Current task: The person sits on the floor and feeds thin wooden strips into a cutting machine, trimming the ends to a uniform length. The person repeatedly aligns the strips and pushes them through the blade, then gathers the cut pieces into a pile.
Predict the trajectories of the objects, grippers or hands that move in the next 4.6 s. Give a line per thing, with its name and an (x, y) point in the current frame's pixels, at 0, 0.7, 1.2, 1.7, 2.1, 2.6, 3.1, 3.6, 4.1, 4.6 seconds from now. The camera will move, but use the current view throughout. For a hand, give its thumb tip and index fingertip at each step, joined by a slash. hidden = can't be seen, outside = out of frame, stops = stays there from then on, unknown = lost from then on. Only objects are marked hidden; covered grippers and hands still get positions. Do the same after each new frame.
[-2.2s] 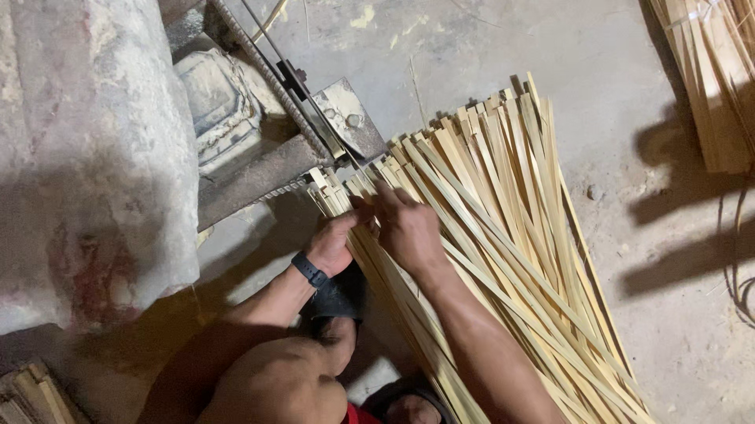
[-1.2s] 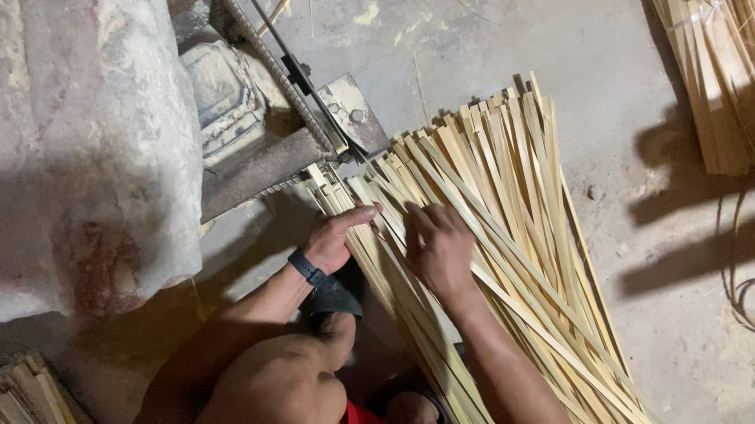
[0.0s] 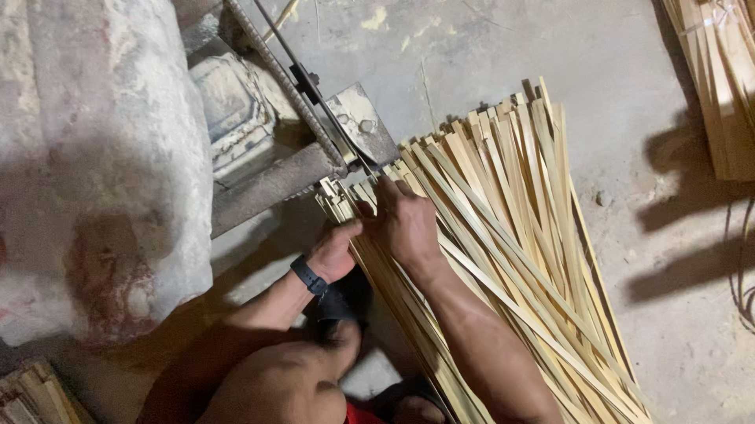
left hand: (361, 225)/(369, 223) (373, 225)/(377, 222) (370, 227)/(374, 223) (380, 214)/(390, 209) (370, 225)/(364, 229) (381, 214)/(390, 204) (372, 218)/(371, 216) (376, 225)/(368, 205) (390, 219)/(391, 218) (384, 220)/(379, 211)
right hand: (365, 203)/(379, 176) (436, 251)/(427, 243) (381, 212)/(390, 199) (426, 245)/(427, 226) (376, 205)/(382, 194) (410, 252)/(414, 225) (393, 203)/(387, 176) (402, 208)/(396, 208) (416, 255)/(424, 228) (411, 216)/(405, 207)

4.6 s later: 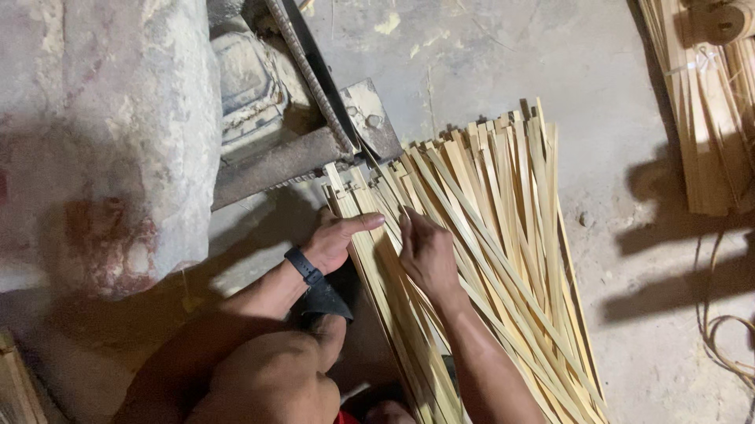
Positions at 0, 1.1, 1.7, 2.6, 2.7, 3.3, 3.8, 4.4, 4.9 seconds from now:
long pale bamboo strip: hidden hidden hidden hidden hidden hidden (478, 312) (527, 326) (524, 310)
left hand: (376, 220)/(371, 212) (368, 218)/(355, 213) (374, 215)/(388, 214) (371, 212)/(376, 215) (369, 213)/(375, 217) (373, 213)/(380, 211) (362, 227)/(371, 224) (373, 218)/(381, 213) (358, 219)/(368, 215)
right hand: (404, 218)/(398, 210) (373, 206)/(381, 182) (410, 251)/(402, 235) (459, 242)/(443, 226) (477, 239)/(457, 238) (392, 259)/(392, 246) (404, 211)/(400, 218) (416, 253)/(425, 226) (407, 223)/(406, 220)

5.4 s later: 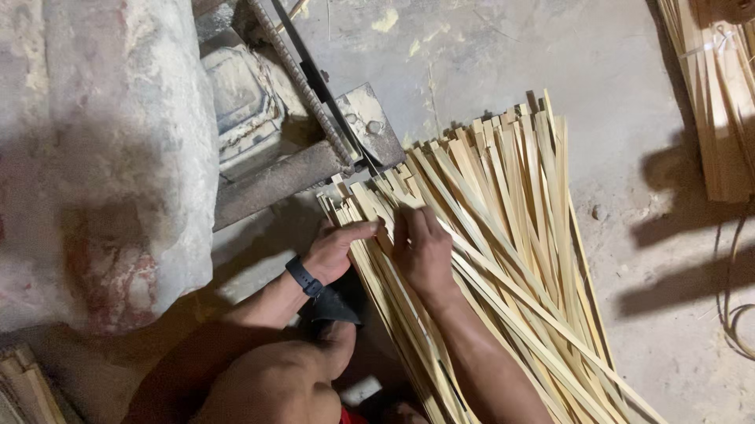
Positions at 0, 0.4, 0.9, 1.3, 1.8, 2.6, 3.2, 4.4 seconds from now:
left hand: (369, 230)/(373, 224) (366, 225)/(364, 221) (369, 224)/(377, 211) (364, 225)/(355, 215) (372, 223)/(379, 209) (375, 221)/(381, 208) (381, 218)/(388, 214) (368, 218)/(345, 214)
right hand: (401, 216)/(398, 214) (392, 209)/(393, 200) (414, 238)/(410, 224) (383, 212)/(380, 188) (411, 236)/(408, 222) (413, 233)/(407, 218) (423, 258)/(419, 238) (376, 213)/(387, 192)

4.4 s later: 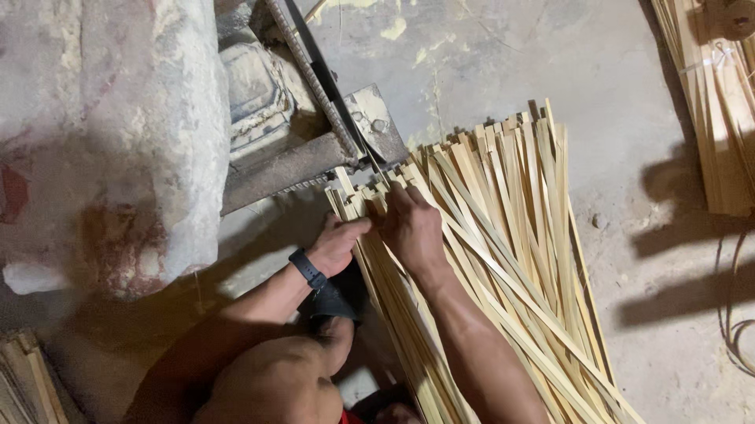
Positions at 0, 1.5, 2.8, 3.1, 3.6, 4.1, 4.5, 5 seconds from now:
left hand: (371, 220)/(348, 216) (382, 216)/(387, 207) (371, 220)/(363, 212) (380, 215)/(388, 211) (373, 221)/(354, 211) (388, 218)/(393, 215) (372, 222)/(359, 214) (387, 216)/(395, 216)
right hand: (378, 213)/(390, 194) (420, 241)/(416, 224) (389, 199)/(391, 186) (416, 225)/(412, 216) (391, 205)/(391, 201) (416, 254)/(414, 239) (375, 212)/(388, 188) (420, 254)/(408, 242)

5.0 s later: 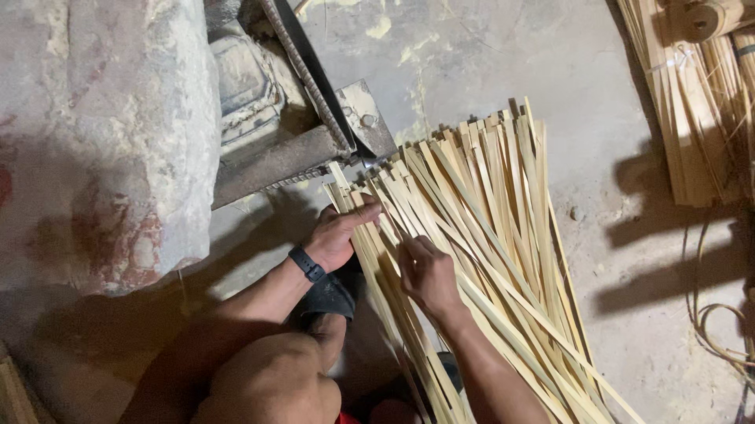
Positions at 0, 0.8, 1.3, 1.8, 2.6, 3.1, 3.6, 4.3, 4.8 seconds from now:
left hand: (375, 212)/(383, 212) (377, 211)/(380, 211) (357, 234)/(339, 239) (382, 226)/(385, 219) (358, 211)/(353, 201) (374, 205)/(376, 208) (357, 212)/(348, 207) (361, 224)/(367, 207) (371, 212)/(377, 202)
right hand: (408, 249)/(396, 237) (398, 253)/(403, 229) (364, 210)/(376, 191) (405, 253)/(399, 248) (379, 212)/(384, 180) (404, 232)/(400, 215) (367, 209)/(379, 200) (374, 209)/(379, 184) (404, 251)/(404, 241)

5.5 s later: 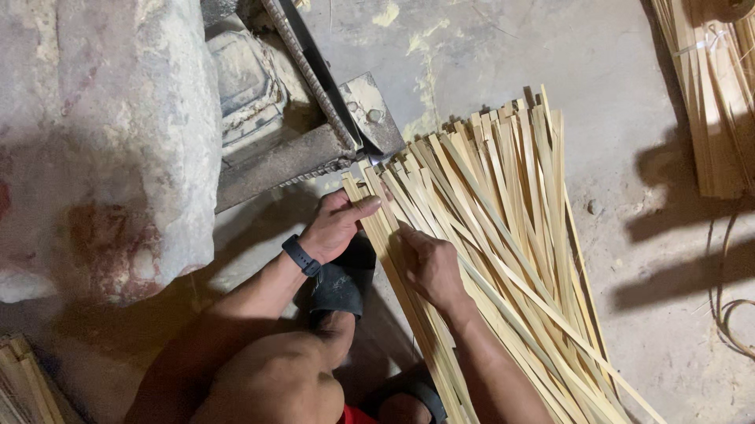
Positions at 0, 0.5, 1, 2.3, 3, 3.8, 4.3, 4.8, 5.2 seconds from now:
bundle of thin bamboo strips: (415, 300) (406, 300) (410, 304) (406, 299) (407, 296) (416, 297) (387, 295) (363, 287) hidden
left hand: (372, 205)/(381, 193) (361, 209)/(365, 202) (383, 195)/(392, 194) (367, 204)/(355, 195) (367, 206)/(376, 194) (377, 199)/(383, 193) (331, 199)/(338, 193) (317, 167)/(325, 158) (325, 161)/(333, 157)
right hand: (406, 242)/(400, 225) (379, 193)/(381, 186) (413, 238)/(407, 227) (369, 194)/(381, 182) (399, 203)/(396, 187) (408, 210)/(402, 197) (387, 231)/(392, 203) (315, 186)/(327, 166) (346, 222)/(362, 200)

